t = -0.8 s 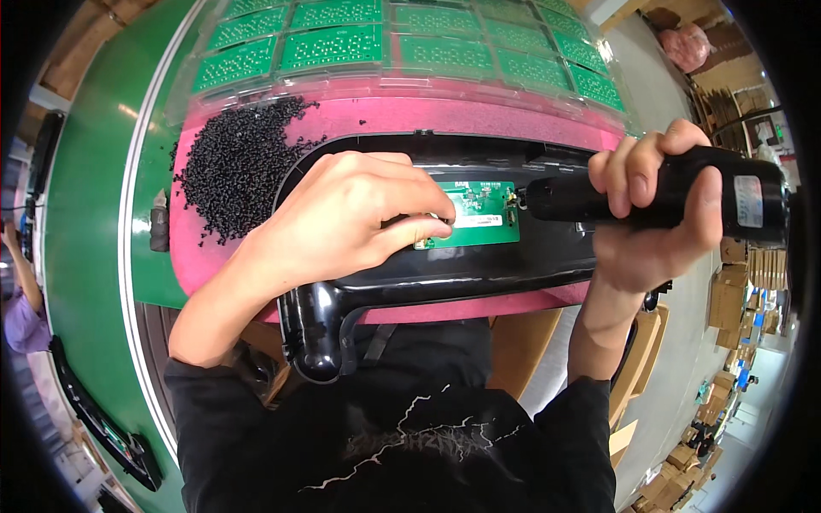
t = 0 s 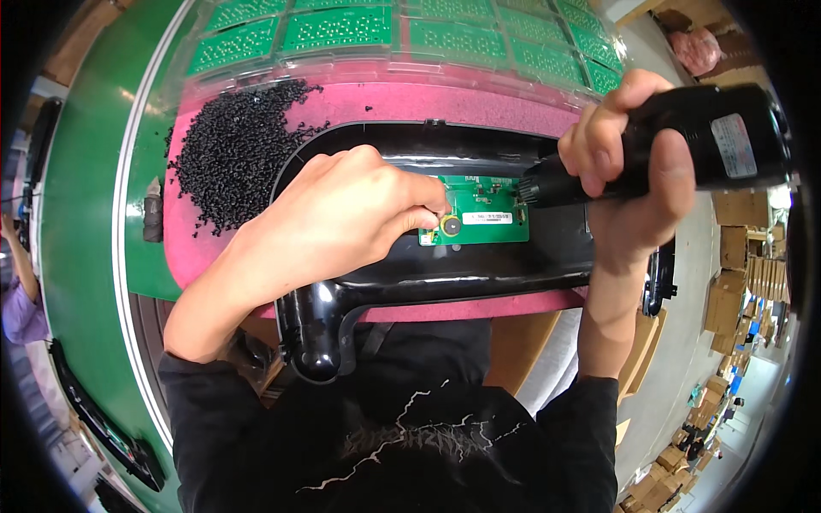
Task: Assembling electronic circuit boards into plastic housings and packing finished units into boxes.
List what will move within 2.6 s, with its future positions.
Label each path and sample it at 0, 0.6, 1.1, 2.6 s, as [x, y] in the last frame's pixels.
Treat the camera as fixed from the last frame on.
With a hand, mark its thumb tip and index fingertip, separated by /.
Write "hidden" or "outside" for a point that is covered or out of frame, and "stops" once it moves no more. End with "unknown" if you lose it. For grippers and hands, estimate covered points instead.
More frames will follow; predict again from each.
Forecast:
black electric screwdriver: [652, 151] [620, 318] [609, 315] [535, 199]
left hand: [422, 221]/[422, 211] [423, 233]/[436, 220] [408, 211]/[410, 195] [383, 207]/[381, 191]
right hand: [674, 133]/[613, 92] [714, 476]/[764, 348] [706, 486]/[765, 335] [657, 216]/[482, 84]

